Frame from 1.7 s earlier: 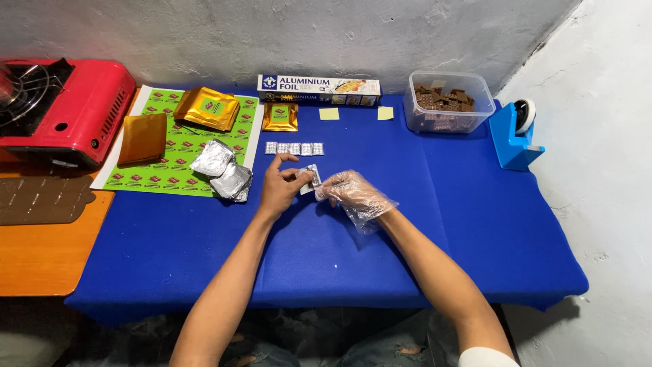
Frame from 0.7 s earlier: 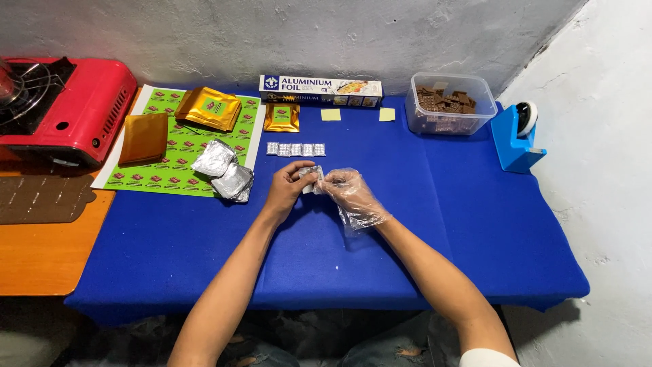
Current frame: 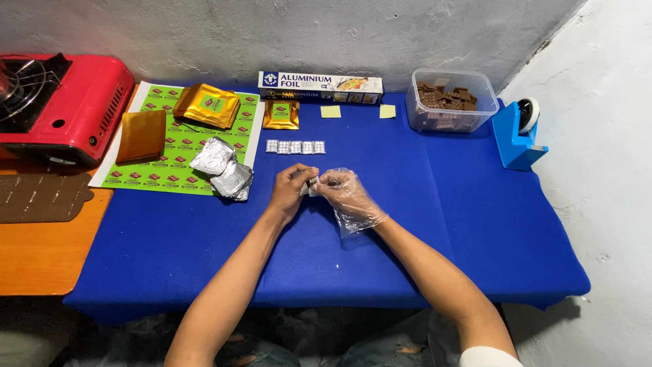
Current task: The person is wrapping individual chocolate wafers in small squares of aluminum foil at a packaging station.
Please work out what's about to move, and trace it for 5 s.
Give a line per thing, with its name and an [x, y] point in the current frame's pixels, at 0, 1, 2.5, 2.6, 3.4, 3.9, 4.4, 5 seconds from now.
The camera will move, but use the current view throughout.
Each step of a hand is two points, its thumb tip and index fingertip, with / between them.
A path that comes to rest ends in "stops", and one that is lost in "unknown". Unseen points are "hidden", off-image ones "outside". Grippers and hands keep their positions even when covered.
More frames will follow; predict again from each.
left hand: [318, 170]/[315, 171] [316, 167]/[316, 166] [318, 169]/[309, 148] [317, 169]/[308, 148] [304, 159]/[291, 143] [315, 169]/[304, 148] [305, 162]/[291, 144] [316, 168]/[305, 148]

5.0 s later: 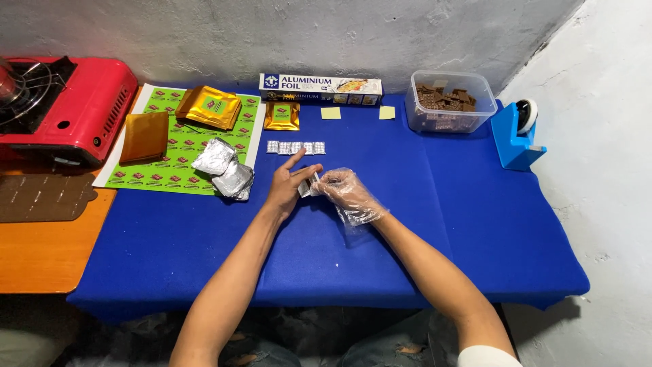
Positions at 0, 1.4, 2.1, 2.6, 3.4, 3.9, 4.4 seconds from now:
chocolate wafer in small foil square: [309, 185] [317, 178] [319, 176] [322, 176] [322, 176] [319, 175] [324, 180]
left hand: [316, 169]/[305, 149] [318, 178]/[305, 152] [309, 175]/[308, 152] [318, 179]/[317, 169] [322, 175]/[322, 176] [321, 174]/[319, 175] [326, 181]/[327, 179]
right hand: [312, 188]/[313, 190] [327, 177]/[323, 178] [330, 174]/[326, 176] [329, 177]/[326, 177] [322, 176]/[323, 178] [332, 163]/[330, 170] [323, 180]/[323, 179]

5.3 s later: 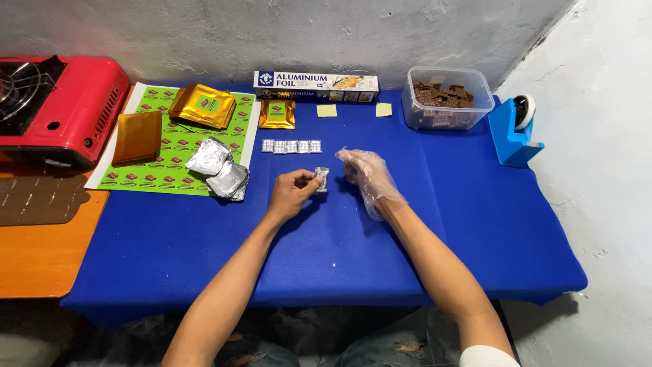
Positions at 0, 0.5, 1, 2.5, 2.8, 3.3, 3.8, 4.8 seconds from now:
chocolate wafer in small foil square: [321, 179] [322, 180] [324, 181] [321, 177] [307, 167] [314, 171] [317, 172] [323, 175]
left hand: [321, 180]/[320, 178] [322, 183]/[323, 178] [323, 184]/[324, 183] [322, 177]/[322, 176] [307, 166]/[308, 167] [317, 175]/[316, 175] [320, 173]/[319, 171] [326, 176]/[327, 175]
right hand: [336, 150]/[341, 167] [319, 189]/[318, 178] [319, 175]/[317, 172] [329, 155]/[330, 157] [319, 176]/[321, 170] [320, 174]/[319, 168] [321, 175]/[322, 164] [342, 145]/[346, 155]

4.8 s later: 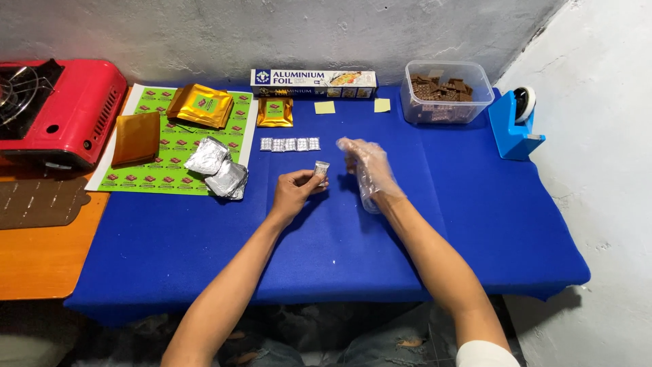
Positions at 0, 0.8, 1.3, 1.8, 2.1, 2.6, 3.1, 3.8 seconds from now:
right hand: [338, 143]/[344, 153] [325, 161]/[327, 163] [338, 155]/[337, 154] [318, 173]/[320, 169] [323, 169]/[327, 174] [322, 166]/[323, 177] [325, 167]/[324, 177] [318, 168]/[320, 173]

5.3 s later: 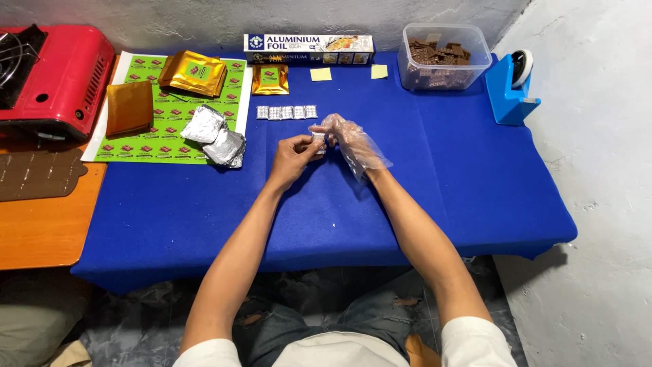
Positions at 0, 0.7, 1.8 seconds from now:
chocolate wafer in small foil square: [318, 143] [315, 138] [307, 131]
left hand: [323, 141]/[323, 140] [319, 135]/[319, 135] [311, 129]/[311, 132]
right hand: [328, 113]/[318, 129] [340, 107]/[306, 125] [312, 141]/[312, 136]

